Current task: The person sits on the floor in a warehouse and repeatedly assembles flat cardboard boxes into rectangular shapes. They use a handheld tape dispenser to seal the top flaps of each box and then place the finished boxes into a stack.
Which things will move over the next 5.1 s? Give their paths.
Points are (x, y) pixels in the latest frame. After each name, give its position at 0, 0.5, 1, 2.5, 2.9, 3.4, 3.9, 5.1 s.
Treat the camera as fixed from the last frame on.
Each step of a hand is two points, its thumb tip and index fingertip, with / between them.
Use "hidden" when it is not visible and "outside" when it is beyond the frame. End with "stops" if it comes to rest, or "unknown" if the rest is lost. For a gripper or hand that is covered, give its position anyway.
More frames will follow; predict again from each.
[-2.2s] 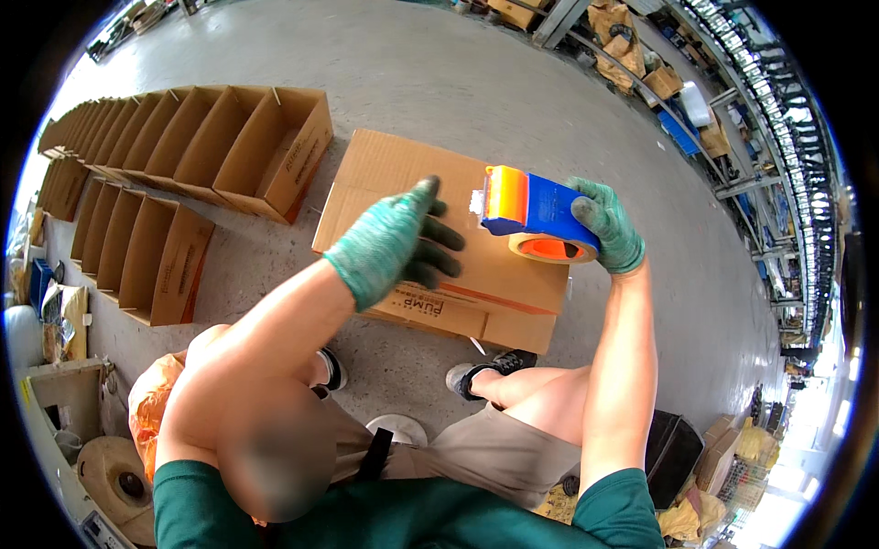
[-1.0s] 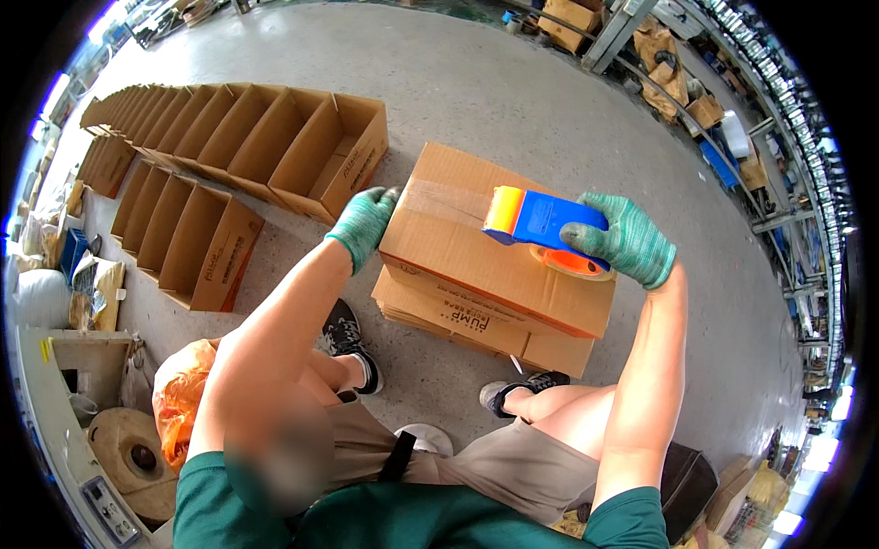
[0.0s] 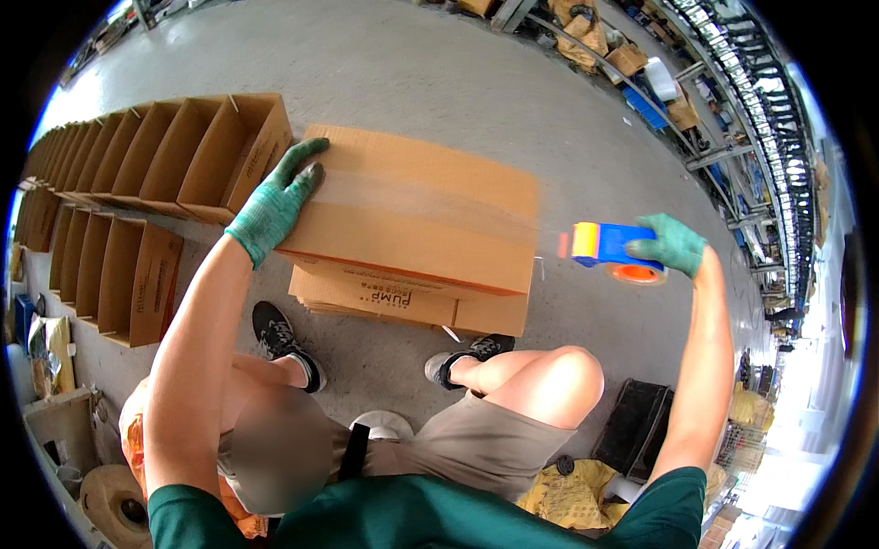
blue and orange tape dispenser: (617, 250) (529, 269) hidden (509, 268) (509, 268) (509, 268) (509, 268) (503, 254)
brown printed cardboard box: (412, 213) (410, 213) (405, 217) (392, 228) (125, 348) (149, 289) (161, 299) (147, 284)
left hand: (322, 167)/(329, 148) (323, 174)/(320, 149) (337, 176)/(331, 145) (173, 95)/(233, 132) (101, 228)/(145, 244) (143, 376)/(152, 368) (172, 356)/(160, 352) (188, 231)/(192, 222)
right hand: (632, 254)/(639, 228) (527, 275)/(529, 257) (534, 240)/(535, 234) (552, 231)/(563, 176) (431, 238)/(367, 225) (494, 209)/(479, 187) (462, 255)/(449, 246) (505, 263)/(514, 231)

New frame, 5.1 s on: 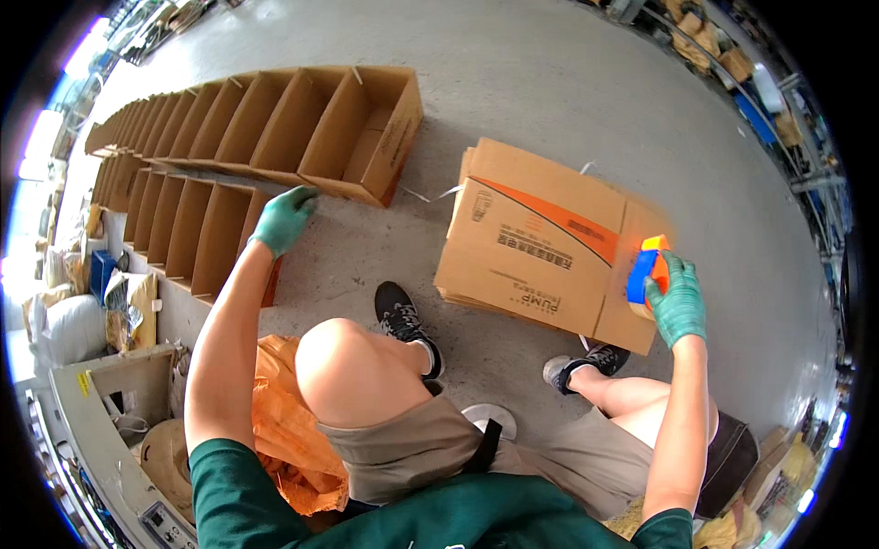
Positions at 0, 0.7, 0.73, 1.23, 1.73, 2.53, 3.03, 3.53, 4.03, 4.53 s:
blue and orange tape dispenser: (648, 274) (645, 273) (645, 272) (648, 304) (677, 347) (677, 347) (677, 347) (677, 347) (655, 297) (762, 252)
brown printed cardboard box: (552, 243) (565, 245) (565, 244) (532, 160) (557, 189) (618, 225) (594, 234) stops
left hand: (313, 205)/(317, 195) (471, 185)/(467, 175) (467, 181)/(464, 172) (351, 144)/(357, 120) (357, 163)/(361, 142) (516, 224)/(512, 178) (525, 184)/(491, 117) (497, 173)/(491, 131) stops
right hand: (650, 285)/(662, 253) (622, 277)/(622, 275) (622, 275)/(623, 272) (635, 288)/(650, 258) (686, 242)/(702, 210) (694, 244)/(694, 227) (684, 238)/(690, 214) (666, 246)/(681, 216) (622, 295)/(622, 285) (774, 235)/(754, 198)

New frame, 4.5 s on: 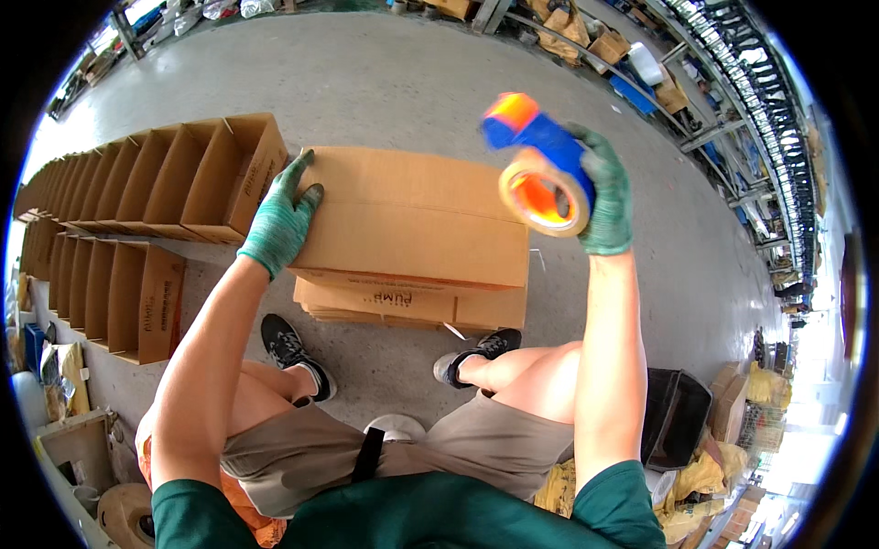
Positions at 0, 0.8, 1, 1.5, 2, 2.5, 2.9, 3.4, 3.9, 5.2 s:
blue and orange tape dispenser: (540, 165) (478, 192) (479, 192) (433, 187) (426, 193) (547, 211) (602, 239) hidden hidden (506, 253)
brown printed cardboard box: (409, 220) (386, 218) (386, 218) (386, 218) (379, 223) (386, 216) (421, 208) (421, 213) (369, 222) (391, 212)
left hand: (317, 190)/(311, 155) (407, 177)/(434, 208) (421, 178)/(439, 199) (255, 180)/(268, 185) (298, 197)/(285, 186) (317, 176)/(335, 168) (334, 189)/(331, 165) (334, 197)/(331, 168) (331, 194)/(334, 167) (188, 124)/(252, 139)
right hand: (589, 157)/(566, 136) (521, 178)/(504, 163) (517, 182)/(499, 163) (467, 185)/(457, 164) (454, 191)/(448, 165) (571, 214)/(563, 187) (612, 242)/(610, 221) (524, 272)/(524, 259) (542, 202)/(535, 191) (556, 165)/(523, 142)

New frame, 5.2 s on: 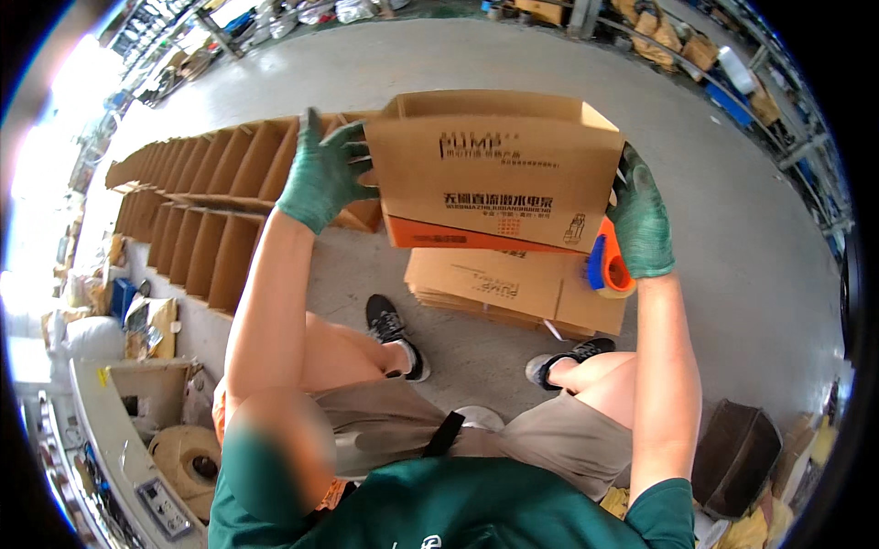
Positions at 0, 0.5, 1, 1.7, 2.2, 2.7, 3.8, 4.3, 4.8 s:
blue and orange tape dispenser: (610, 264) (610, 264) (610, 264) (610, 264) (610, 264) (607, 253) (609, 276) (610, 283) (610, 283)
brown printed cardboard box: (235, 264) (235, 264) (235, 264) (235, 264) (194, 251) (239, 233) stops
brown printed cardboard box: (494, 176) (330, 207) (288, 285) (264, 283) (231, 269) (249, 267) stops
brown printed cardboard box: (519, 281) (519, 281) (519, 281) (519, 281) (519, 281) (519, 281) (506, 170) (498, 178) (494, 145)
left hand: (310, 112)/(370, 130) (312, 228)/(311, 223) (258, 349)/(258, 345) (305, 309)/(297, 297) (259, 287)/(254, 279) (376, 206)/(382, 197) (349, 163)/(351, 152) (348, 183)/(352, 168) (376, 210)/(377, 187)
right hand: (647, 164)/(619, 143) (466, 205)/(442, 171) (539, 189)/(522, 177) (534, 240)/(530, 240) (536, 254)/(533, 253) (598, 280)/(604, 244) (592, 264)/(595, 267) (604, 186)/(610, 139) (612, 187)/(600, 168)

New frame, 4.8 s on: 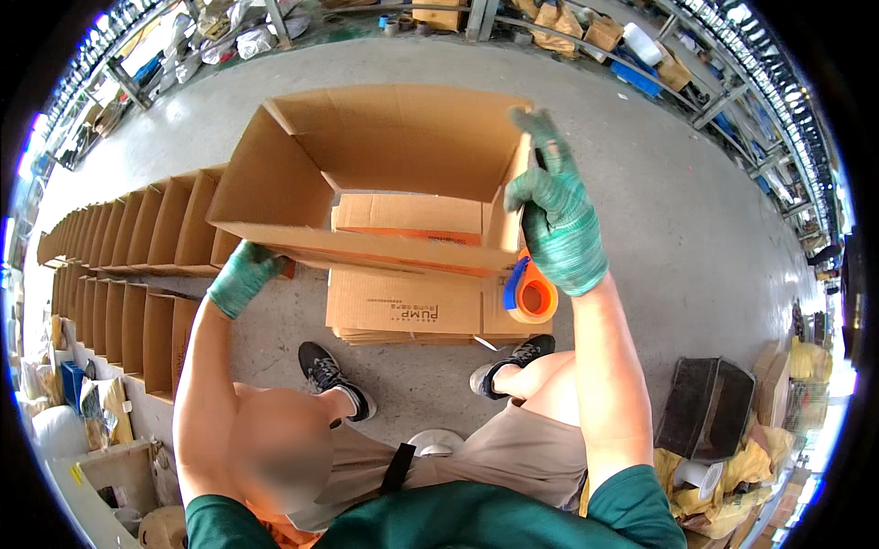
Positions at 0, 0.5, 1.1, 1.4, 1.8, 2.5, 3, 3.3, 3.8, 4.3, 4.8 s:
blue and orange tape dispenser: (530, 291) (530, 291) (530, 291) (530, 291) (530, 291) (539, 259) (453, 205) (463, 205) (467, 205) (427, 210) (401, 218)
brown printed cardboard box: (378, 185) (403, 210) (417, 225) (416, 238) (417, 240) (416, 241) (421, 238) (407, 242) (407, 242) (407, 242) (392, 244)
left hand: (283, 264)/(281, 239) (308, 263)/(299, 193) (330, 227)/(304, 188) (331, 233)/(304, 187) (317, 221)/(315, 193) (322, 223)/(318, 193) (325, 224)/(319, 192) (344, 208)/(345, 198) (418, 204)/(443, 218) (273, 217)/(284, 219) (305, 225)/(307, 220)
right hand: (514, 200)/(497, 185) (482, 219)/(467, 204) (514, 158)/(531, 141) (505, 215)/(509, 176) (494, 223)/(495, 193) (520, 265)/(522, 252) (488, 177)/(472, 163) (506, 186)/(491, 183) (509, 190)/(502, 193) (471, 209)/(480, 196) (457, 213)/(456, 185)

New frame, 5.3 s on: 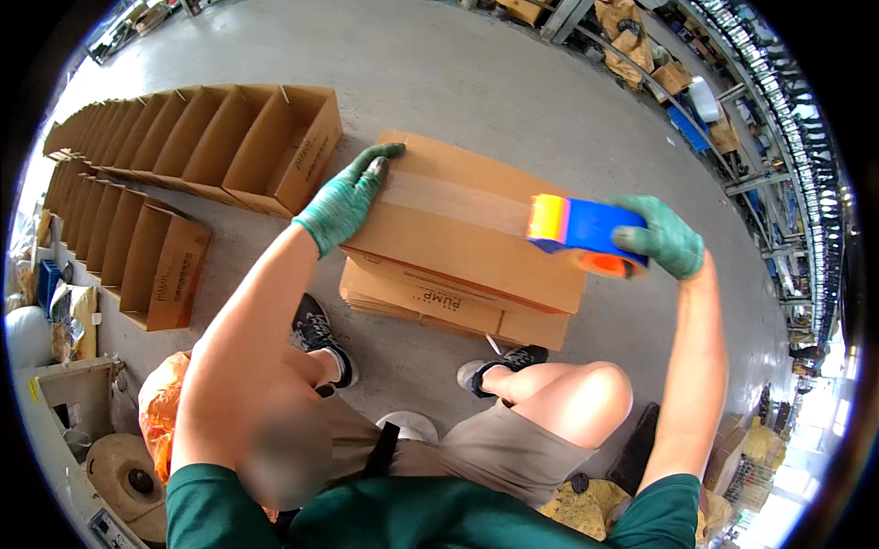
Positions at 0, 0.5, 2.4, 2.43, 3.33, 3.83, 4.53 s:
blue and orange tape dispenser: (588, 233) (639, 279) (565, 284) stops
brown printed cardboard box: (118, 247) (118, 247) (118, 247) (118, 247) (118, 247) (118, 247) (75, 238)
brown printed cardboard box: (165, 265) (165, 265) (165, 265) (165, 265) (165, 265) (165, 265) (112, 246)
brown printed cardboard box: (464, 226) (483, 226) (468, 228) (465, 206) (174, 253) (189, 289) (150, 262)
left hand: (385, 166)/(402, 155) (394, 172)/(399, 151) (315, 134)/(351, 148) (292, 126)/(337, 135) (144, 318)/(152, 317) (226, 327)/(214, 307) (180, 306)/(170, 298)
right hand: (617, 244)/(605, 224) (646, 283)/(645, 267) (626, 209)/(592, 191) (641, 209)/(599, 183) (597, 235)/(591, 180) (556, 246)/(550, 221) (516, 249)/(515, 239)

